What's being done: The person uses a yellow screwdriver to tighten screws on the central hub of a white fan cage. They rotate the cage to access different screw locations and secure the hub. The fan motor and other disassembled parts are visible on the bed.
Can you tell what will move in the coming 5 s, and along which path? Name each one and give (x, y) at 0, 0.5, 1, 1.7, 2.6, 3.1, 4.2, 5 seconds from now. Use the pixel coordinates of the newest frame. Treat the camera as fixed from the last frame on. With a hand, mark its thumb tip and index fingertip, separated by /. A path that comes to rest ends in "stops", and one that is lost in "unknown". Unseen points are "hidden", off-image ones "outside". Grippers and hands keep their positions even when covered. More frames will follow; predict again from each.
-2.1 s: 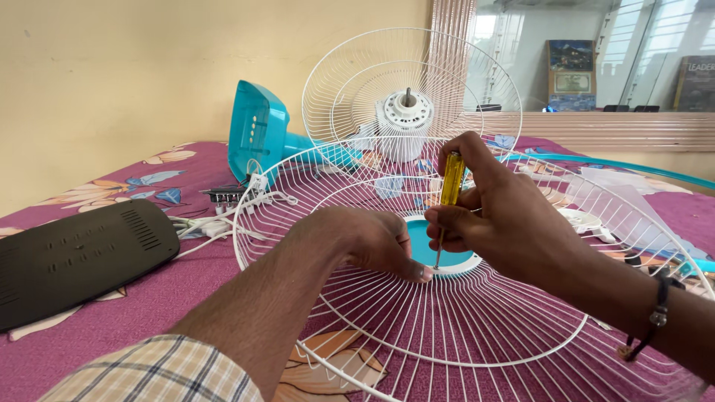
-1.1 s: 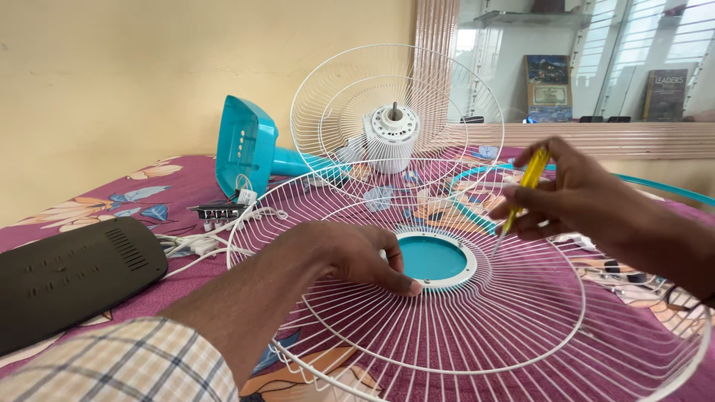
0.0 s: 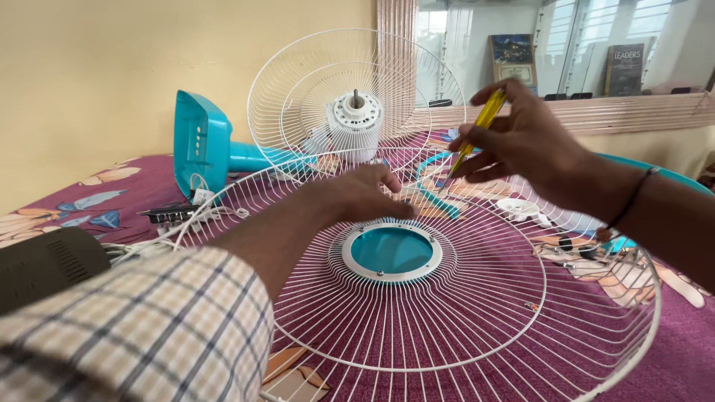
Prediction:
yellow screwdriver: (475, 134) (490, 161) (476, 171) (474, 177) (459, 174) (456, 180) (463, 175) (461, 176)
left hand: (414, 216)/(392, 194) (386, 203)/(386, 202) (383, 209)/(388, 205) (435, 242)/(405, 202) (446, 261)/(409, 217) stops
right hand: (468, 125)/(474, 107) (482, 156)/(498, 142) (470, 166)/(482, 149) (468, 174)/(473, 148) (449, 179)/(459, 145) (436, 184)/(451, 144) (454, 171)/(460, 138) (455, 174)/(457, 139)

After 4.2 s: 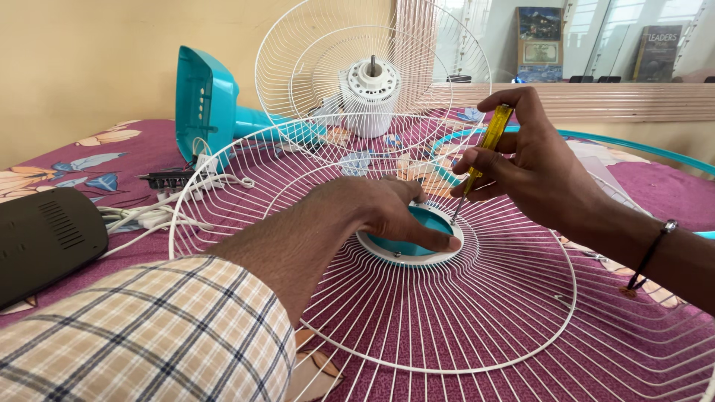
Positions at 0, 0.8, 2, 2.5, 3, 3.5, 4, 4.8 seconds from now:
yellow screwdriver: (484, 155) (482, 156) (474, 156) (497, 136) (498, 145) (490, 156) (471, 158) (507, 143)
right hand: (475, 150)/(484, 114) (476, 153)/(481, 114) (470, 152)/(466, 117) (484, 135)/(505, 125) (497, 146)/(500, 118) (492, 154)/(490, 127) (462, 155)/(464, 111) (498, 148)/(508, 112)

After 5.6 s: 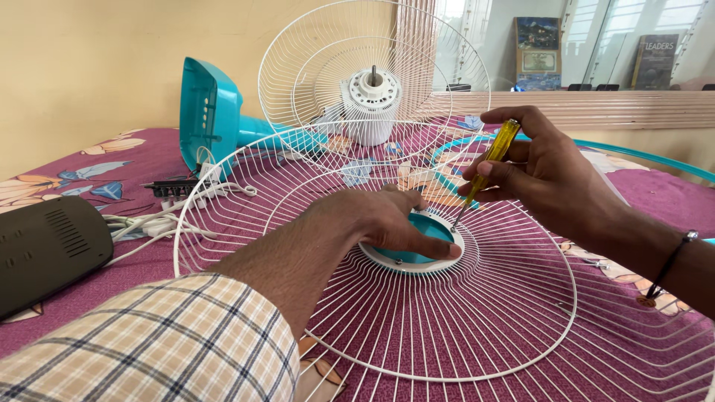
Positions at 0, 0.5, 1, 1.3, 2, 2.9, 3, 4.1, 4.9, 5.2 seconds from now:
yellow screwdriver: (489, 166) (480, 166) (497, 160) (496, 165) (484, 168) (499, 159) (500, 159) (474, 169) (497, 147) (492, 158)
right hand: (486, 163)/(485, 124) (458, 165)/(494, 145) (494, 158)/(498, 113) (487, 162)/(491, 114) (461, 167)/(498, 151) (497, 157)/(498, 125) (496, 155)/(498, 124) (455, 164)/(479, 145) (494, 151)/(502, 138) (490, 163)/(488, 130)

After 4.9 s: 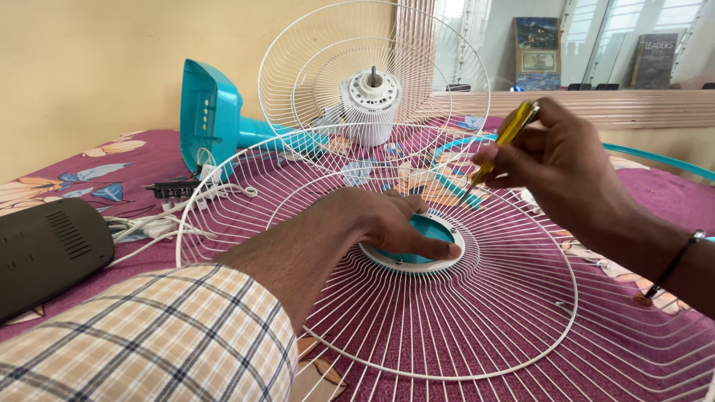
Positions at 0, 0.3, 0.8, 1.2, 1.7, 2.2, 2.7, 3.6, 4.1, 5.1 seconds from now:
yellow screwdriver: (498, 148) (493, 160) (490, 166) (479, 171) (487, 168) (471, 164) (459, 166) (475, 164) (492, 125) (489, 166)
left hand: (460, 253)/(419, 209) (460, 254)/(423, 210) (460, 252)/(422, 212) (460, 254)/(419, 213) (459, 252)/(417, 219) (459, 253)/(417, 215) (457, 254)/(418, 210) (441, 189)/(397, 174) (429, 210)/(387, 163) (414, 275)/(362, 220)
right hand: (495, 153)/(503, 140) (491, 165)/(489, 132) (488, 169)/(482, 130) (477, 177)/(476, 141) (482, 172)/(483, 134) (474, 165)/(470, 147) (443, 167)/(450, 134) (455, 156)/(479, 135) (483, 129)/(481, 90) (481, 160)/(477, 121)

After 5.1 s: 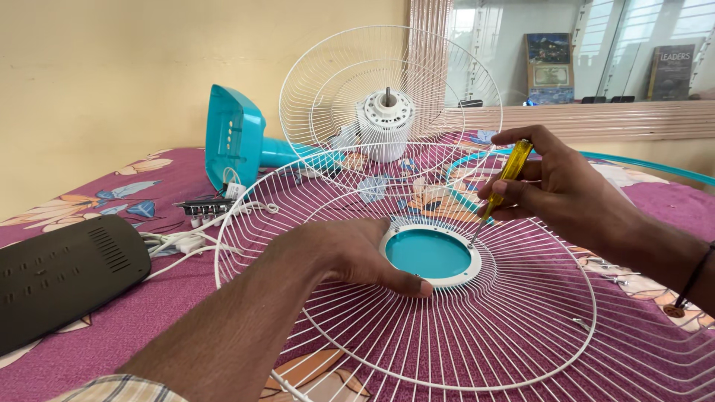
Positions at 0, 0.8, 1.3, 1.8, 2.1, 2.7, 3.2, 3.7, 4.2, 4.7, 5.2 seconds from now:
yellow screwdriver: (503, 185) (495, 186) (481, 187) (471, 187) (477, 186) (505, 167) (501, 183) (494, 186) (479, 184) (481, 184) (510, 163)
left hand: (431, 294)/(378, 238) (431, 295)/(376, 244) stops
right hand: (495, 180)/(490, 142) (484, 182)/(474, 138) (468, 185)/(466, 164) (452, 186)/(464, 164) (454, 184)/(481, 169) (499, 161)/(506, 150) (494, 179)/(492, 143) (486, 180)/(484, 153) (460, 185)/(471, 161) (457, 182)/(487, 164) (496, 162)/(522, 148)

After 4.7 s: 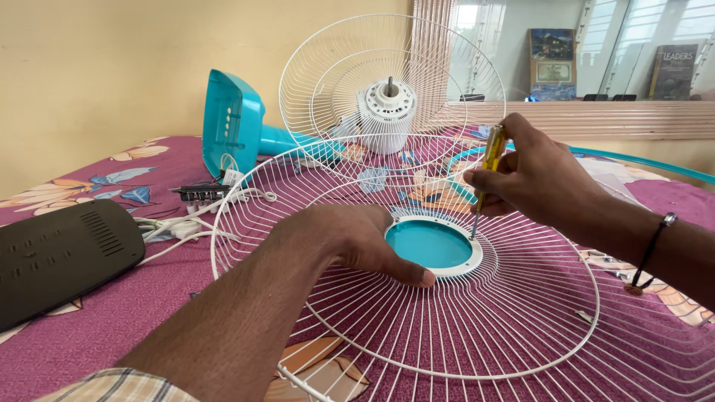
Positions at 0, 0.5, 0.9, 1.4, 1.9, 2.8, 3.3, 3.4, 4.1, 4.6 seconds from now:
yellow screwdriver: (487, 174) (518, 153) (504, 169) (505, 172) (502, 174) (491, 176) (491, 180) (489, 180) (541, 161) (516, 175)
right hand: (463, 171)/(494, 153) (504, 151)/(530, 138) (494, 172)/(493, 131) (496, 169)/(495, 135) (488, 174)/(491, 148) (474, 179)/(479, 147) (468, 182)/(494, 153) (464, 181)/(492, 153) (532, 151)/(548, 124) (504, 173)/(505, 134)

